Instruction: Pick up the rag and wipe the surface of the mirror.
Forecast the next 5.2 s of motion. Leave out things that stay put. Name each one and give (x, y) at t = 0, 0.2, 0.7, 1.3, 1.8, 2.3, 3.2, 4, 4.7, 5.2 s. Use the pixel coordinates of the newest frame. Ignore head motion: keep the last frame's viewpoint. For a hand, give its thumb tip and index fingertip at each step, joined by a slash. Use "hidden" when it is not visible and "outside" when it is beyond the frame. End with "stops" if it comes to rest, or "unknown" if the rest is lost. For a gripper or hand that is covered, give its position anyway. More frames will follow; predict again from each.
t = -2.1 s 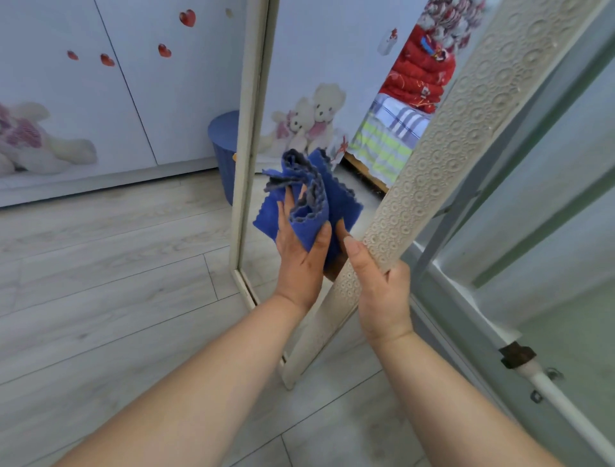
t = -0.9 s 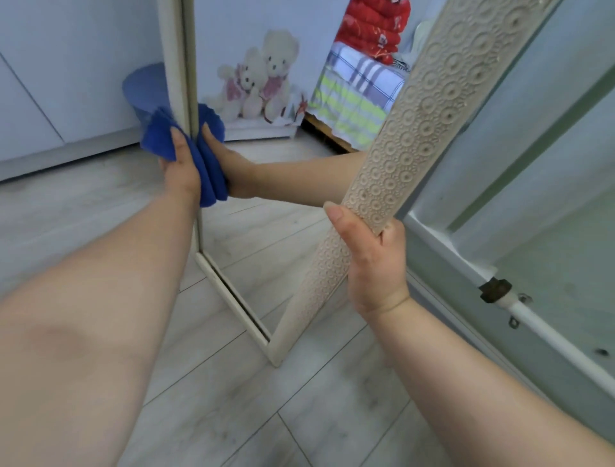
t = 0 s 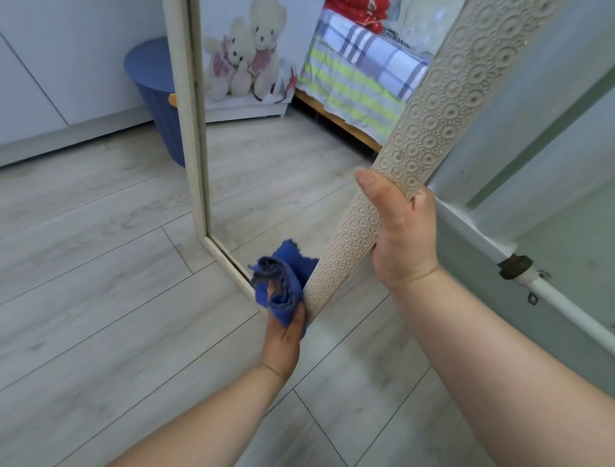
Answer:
blue rag: (281, 289) (282, 303) (292, 300) (281, 309) (277, 320) (305, 203) (176, 100) (188, 179) (202, 227) (200, 221)
white-framed standing mirror: (298, 120) (294, 124) (300, 106) (310, 90) (306, 116) (306, 110) (317, 87) (322, 93) (321, 121) (322, 118)
left hand: (304, 298)/(292, 282) (297, 296)/(285, 291) (309, 302)/(289, 284) (287, 312)/(283, 302) (282, 315)/(278, 310) (321, 225)/(293, 203) (177, 87)/(176, 92) (192, 166)/(186, 169) (202, 209)/(213, 228) (200, 205)/(208, 224)
right hand: (357, 173)/(384, 207) (358, 172)/(366, 189) (351, 176)/(382, 211) (361, 167)/(353, 203) (355, 170)/(355, 201) (351, 173)/(353, 201) (360, 174)/(354, 203) (357, 173)/(341, 192) (357, 177)/(347, 211) (347, 184)/(338, 206)

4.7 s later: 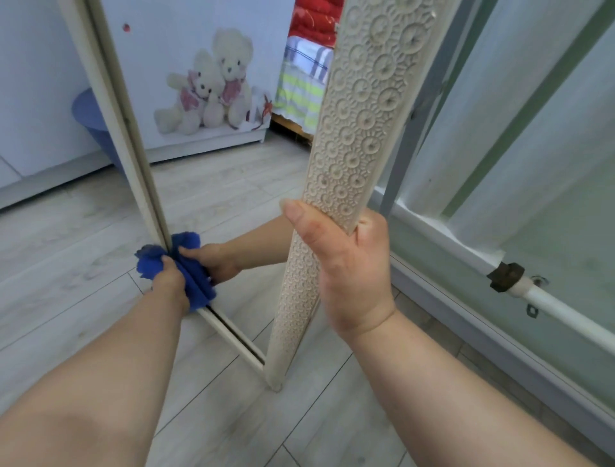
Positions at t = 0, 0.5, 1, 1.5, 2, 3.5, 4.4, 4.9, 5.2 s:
blue rag: (165, 269) (163, 263) (178, 264) (195, 293) (239, 374) (230, 382) (309, 330) hidden hidden
white-framed standing mirror: (235, 144) (234, 143) (237, 129) (235, 133) (231, 138) (244, 133) (222, 73) hidden hidden
left hand: (162, 250)/(180, 269) (159, 246)/(173, 264) (185, 254)/(197, 263) (206, 278)/(215, 290) (250, 394)/(246, 354) (256, 379)/(255, 352) (265, 241)/(280, 249) (102, 337)/(177, 289) (19, 448)/(116, 395)
right hand: (288, 205)/(289, 245) (283, 213)/(282, 239) (282, 207)/(327, 252) (285, 199)/(310, 241) (286, 197)/(306, 221) (288, 200)/(302, 228) (282, 209)/(277, 220) (289, 335)/(251, 320) (222, 346)/(203, 328)

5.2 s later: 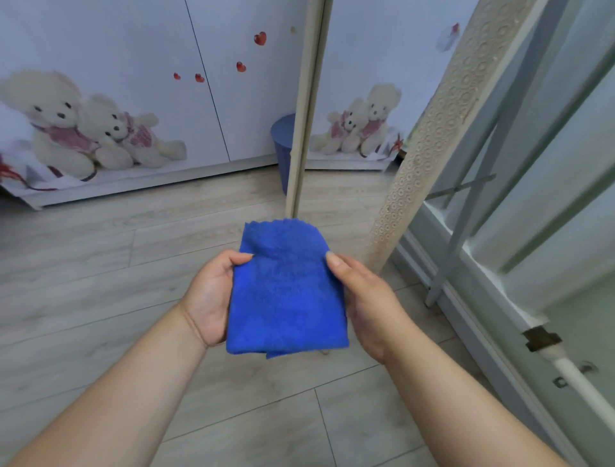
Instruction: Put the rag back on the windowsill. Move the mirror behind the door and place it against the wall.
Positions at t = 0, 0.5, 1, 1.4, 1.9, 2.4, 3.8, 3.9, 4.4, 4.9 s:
blue rag: (286, 289) (285, 308) (288, 309) (243, 171) hidden hidden outside stops
white-framed standing mirror: (363, 120) (363, 120) (363, 120) (363, 120) (363, 120) (363, 120) (363, 120) (363, 120) outside outside
left hand: (254, 260)/(281, 259) (268, 303)/(281, 280) (230, 274)/(238, 258) outside unknown
right hand: (321, 257)/(311, 258) (302, 315)/(298, 278) (311, 280)/(309, 260) outside unknown

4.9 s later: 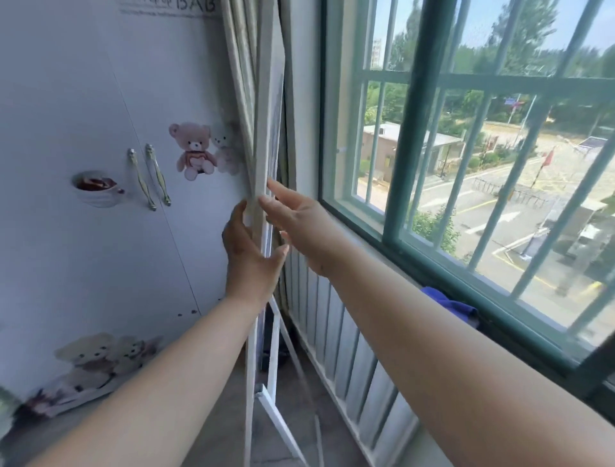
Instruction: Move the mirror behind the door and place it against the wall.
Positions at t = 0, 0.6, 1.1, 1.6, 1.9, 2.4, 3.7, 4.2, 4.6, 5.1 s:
white-framed standing mirror: (263, 241) (233, 242) (220, 225) (191, 232) (179, 238) (168, 243) hidden hidden hidden hidden
left hand: (282, 243)/(243, 200) (196, 270)/(191, 268) (181, 254)/(164, 245) (155, 258)/(123, 275) (151, 263)/(118, 283) (140, 267)/(115, 281) unknown
right hand: (259, 197)/(262, 181) (216, 226)/(233, 211) (244, 246)/(283, 230) (240, 236)/(261, 232) (234, 239)/(249, 237) (225, 241)/(234, 239) unknown

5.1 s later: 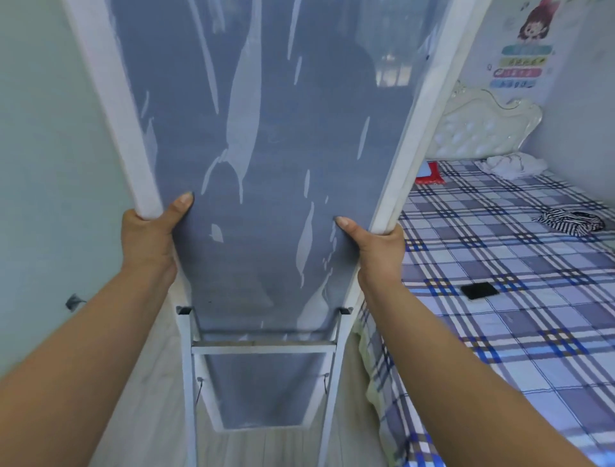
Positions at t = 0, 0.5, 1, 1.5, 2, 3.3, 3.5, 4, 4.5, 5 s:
white-framed standing mirror: (269, 193) (206, 139) (153, 118) (141, 107) (140, 104) (167, 112) (170, 113) (178, 120) stops
left hand: (191, 196)/(182, 193) (151, 148)/(145, 145) (108, 126)/(104, 123) (106, 112)/(102, 112) (112, 110)/(113, 114) (142, 101)/(160, 120) (151, 105)/(166, 122) (167, 117)/(173, 124) (167, 114)/(176, 124) (165, 116)/(170, 122)
right hand: (336, 219)/(360, 215) (252, 153)/(276, 155) (186, 129)/(212, 133) (166, 114)/(189, 121) (152, 108)/(177, 115) (159, 121)/(176, 128) (158, 125)/(171, 128) (162, 135)/(174, 140) (166, 138)/(170, 140) (166, 139)/(167, 140)

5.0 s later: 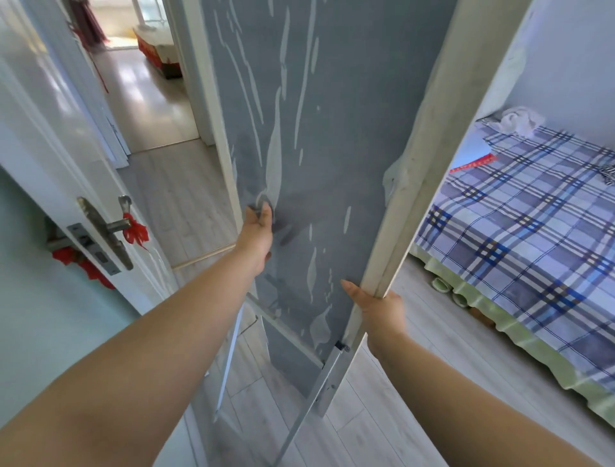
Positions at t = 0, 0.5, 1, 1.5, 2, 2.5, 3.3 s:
white-framed standing mirror: (317, 207) (314, 197) (329, 212) (298, 246) (226, 278) (185, 292) (144, 313)
left hand: (264, 199)/(254, 204) (437, 237)/(354, 155) (399, 239)/(343, 168) (344, 262)/(283, 182) (271, 304)/(196, 231) (225, 326)/(179, 269) (166, 361)/(140, 323)
right hand: (341, 282)/(352, 285) (352, 288)/(355, 293) (354, 306)/(353, 305) (307, 328)/(302, 328) (263, 357)/(254, 352) (238, 369)/(228, 366) (199, 403)/(198, 381)

